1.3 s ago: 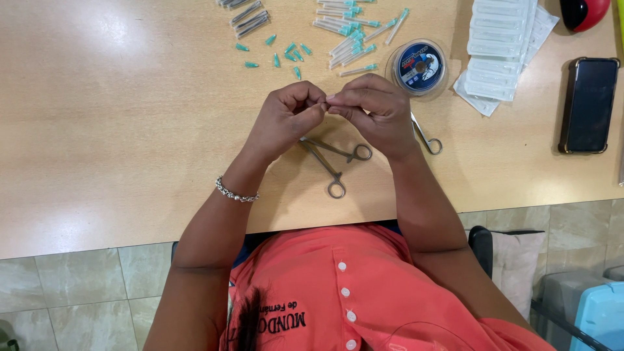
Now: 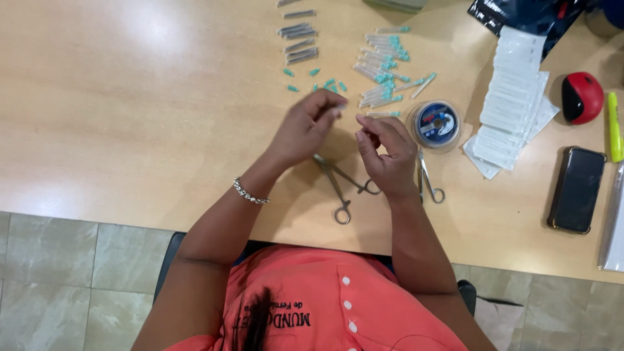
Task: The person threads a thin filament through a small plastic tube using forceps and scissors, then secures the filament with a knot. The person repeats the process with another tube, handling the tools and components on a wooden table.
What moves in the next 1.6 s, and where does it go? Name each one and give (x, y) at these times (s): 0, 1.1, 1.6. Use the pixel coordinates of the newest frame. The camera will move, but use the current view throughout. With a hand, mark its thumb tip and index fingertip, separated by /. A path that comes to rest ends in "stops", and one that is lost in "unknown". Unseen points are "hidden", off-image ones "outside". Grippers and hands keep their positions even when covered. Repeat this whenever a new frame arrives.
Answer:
thin filament: (357, 117) (422, 95) hidden
left hand: (337, 107)/(344, 100) (380, 120)/(377, 113) (363, 125)/(363, 125)
right hand: (360, 130)/(359, 117) (430, 103)/(429, 93) (378, 117)/(379, 127)

